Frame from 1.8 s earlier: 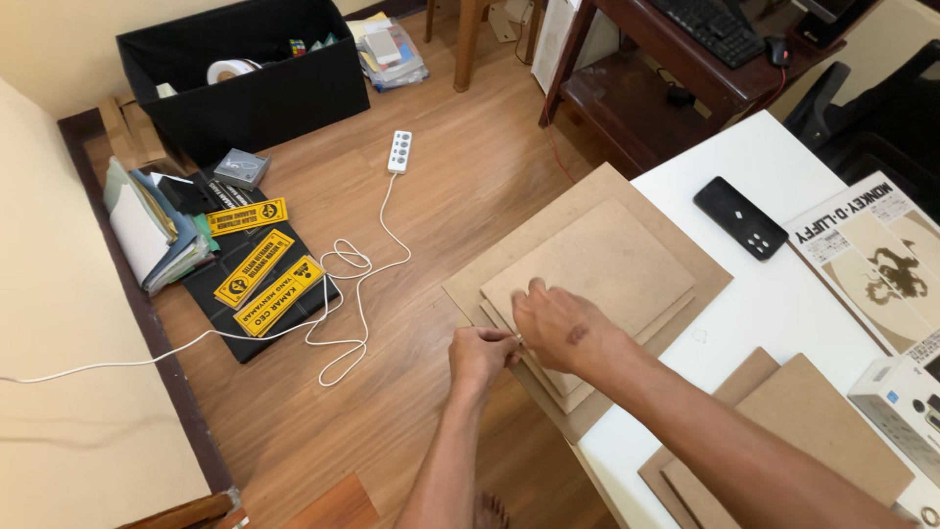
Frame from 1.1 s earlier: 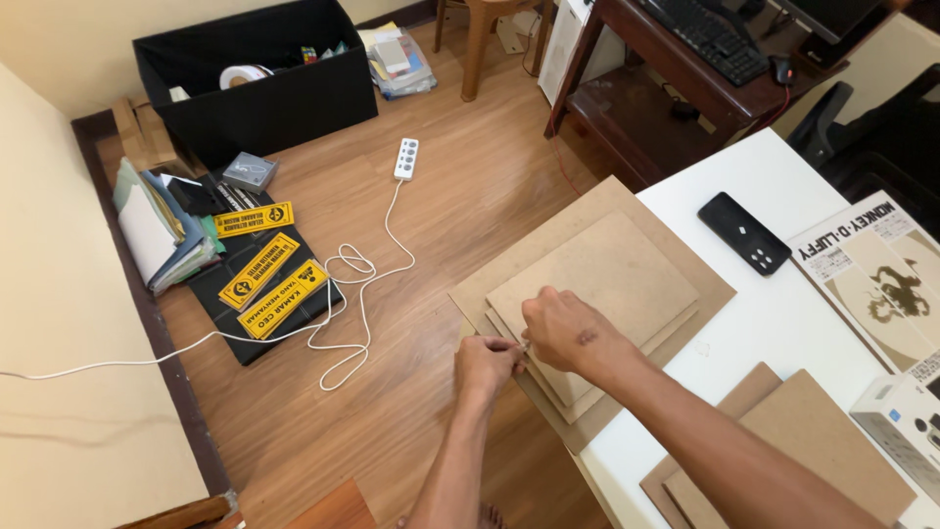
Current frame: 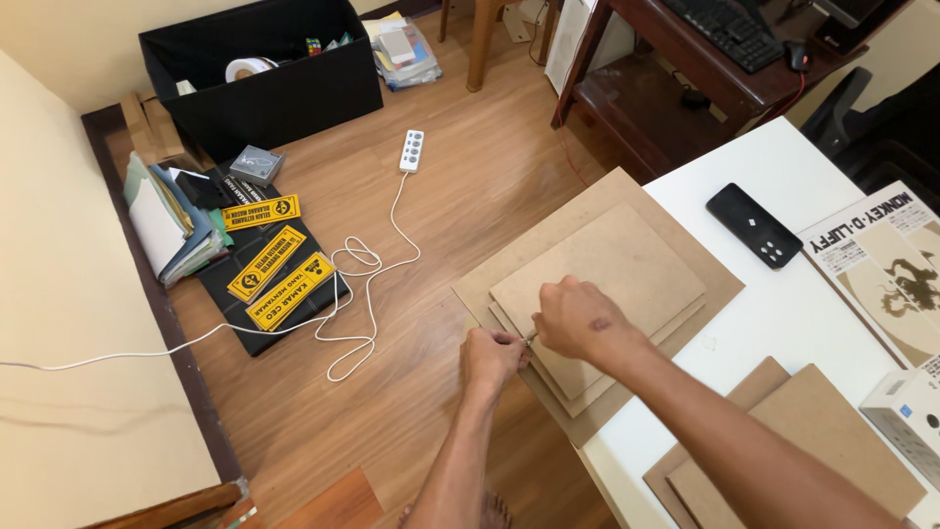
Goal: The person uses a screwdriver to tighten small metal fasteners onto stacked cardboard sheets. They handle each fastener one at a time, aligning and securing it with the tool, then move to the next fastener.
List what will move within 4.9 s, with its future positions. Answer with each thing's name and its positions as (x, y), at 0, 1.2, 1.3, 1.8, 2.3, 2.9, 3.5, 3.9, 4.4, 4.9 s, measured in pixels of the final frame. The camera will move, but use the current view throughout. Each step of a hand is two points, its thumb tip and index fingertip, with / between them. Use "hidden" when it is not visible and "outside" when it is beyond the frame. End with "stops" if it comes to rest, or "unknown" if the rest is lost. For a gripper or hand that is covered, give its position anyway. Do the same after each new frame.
orange-handled screwdriver: (536, 334) (558, 328) (558, 328) (538, 335) (535, 336) hidden hidden (535, 335) hidden hidden
right hand: (540, 322)/(559, 317) (563, 328)/(561, 325) (565, 330)/(561, 326) (544, 332)/(560, 335) (542, 332)/(555, 322) (540, 336)/(543, 326) (546, 339)/(551, 323) (538, 332)/(546, 301) (531, 337)/(550, 318) (536, 340)/(550, 315)

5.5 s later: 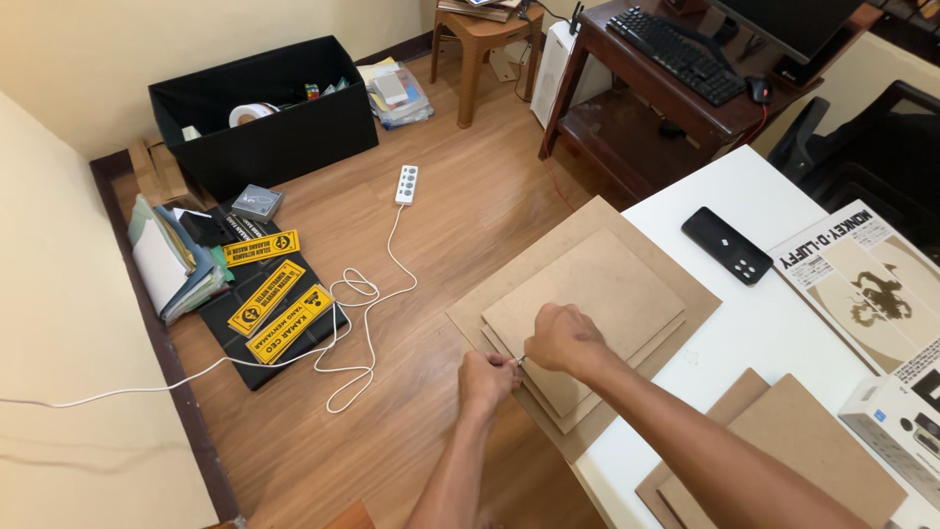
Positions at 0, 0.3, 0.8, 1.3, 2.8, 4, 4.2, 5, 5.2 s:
orange-handled screwdriver: (524, 356) hidden hidden hidden outside (781, 525) (790, 519) (828, 504) outside
brown cardboard sheet: (585, 312) (585, 312) (585, 312) (585, 312) (707, 405) (660, 427) stops
small metal hanger fastener: (517, 363) (516, 366) hidden hidden (624, 465) (588, 489) (590, 493) stops
left hand: (514, 359)/(515, 365) (513, 361)/(513, 368) (510, 367)/(512, 371) (509, 366)/(512, 370) (616, 404)/(589, 379) (576, 426)/(554, 405) (579, 428)/(558, 409) (573, 434)/(562, 417) (571, 432)/(557, 415)
right hand: (538, 342)/(551, 340) (530, 352)/(531, 350) (519, 369)/(525, 354) (511, 364)/(517, 333) (774, 516)/(769, 527) outside/(797, 528) outside/(804, 525) (802, 499)/(805, 497) outside

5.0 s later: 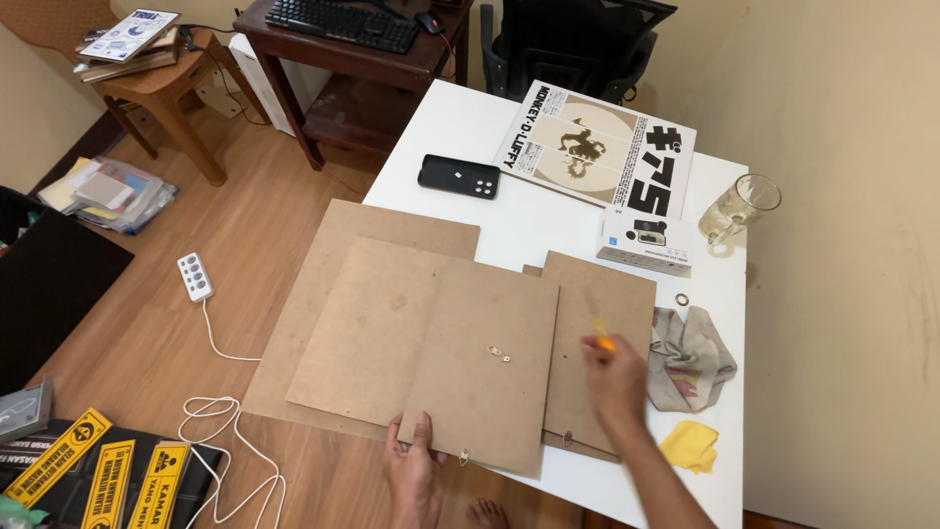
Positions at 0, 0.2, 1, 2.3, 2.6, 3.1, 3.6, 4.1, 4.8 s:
orange-handled screwdriver: (601, 335) (606, 361) (586, 333) (648, 343) (662, 341) (664, 342) (625, 321) (460, 349) (379, 399)
brown cardboard sheet: (483, 363) (485, 360) (498, 365) (599, 339) stops
small metal hanger fastener: (464, 457) (464, 454) (473, 457) (577, 426) (577, 426) (577, 426) (577, 426) hidden hidden
small metal hanger fastener: (505, 359) (505, 359) (505, 359) (505, 359) (505, 359) (532, 340) (558, 321) (409, 381) (337, 437)
left hand: (422, 416)/(412, 406) (422, 415)/(410, 407) (436, 413)/(426, 405) (583, 348)/(586, 332) (603, 334)/(606, 330) (618, 347)/(617, 342) (550, 325)/(555, 324) (416, 384)/(423, 379) (353, 435)/(359, 429)
right hand: (585, 344)/(588, 340) (589, 377)/(601, 370) (575, 349)/(585, 349) (628, 350)/(636, 350) (639, 350)/(645, 349) (639, 349)/(644, 350) (579, 333)/(583, 328) (426, 376)/(432, 373) (354, 427)/(356, 420)

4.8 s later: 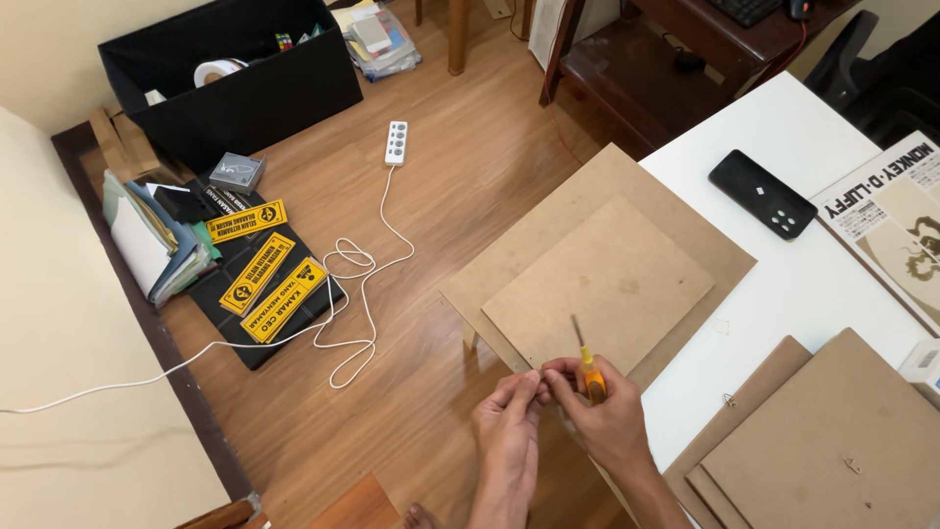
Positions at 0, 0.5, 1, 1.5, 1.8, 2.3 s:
orange-handled screwdriver: (589, 366) (574, 346) (585, 336) (570, 339) stops
small metal hanger fastener: (539, 375) (534, 366) (515, 375) (525, 365) stops
left hand: (530, 377)/(537, 376) (533, 367)/(530, 360) (510, 373)/(515, 368) (523, 364)/(522, 364) (524, 360)/(523, 364) (520, 356)/(525, 367)
right hand: (552, 375)/(553, 369) (545, 368)/(547, 360) (553, 362)/(557, 356) (543, 361)/(552, 361) stops

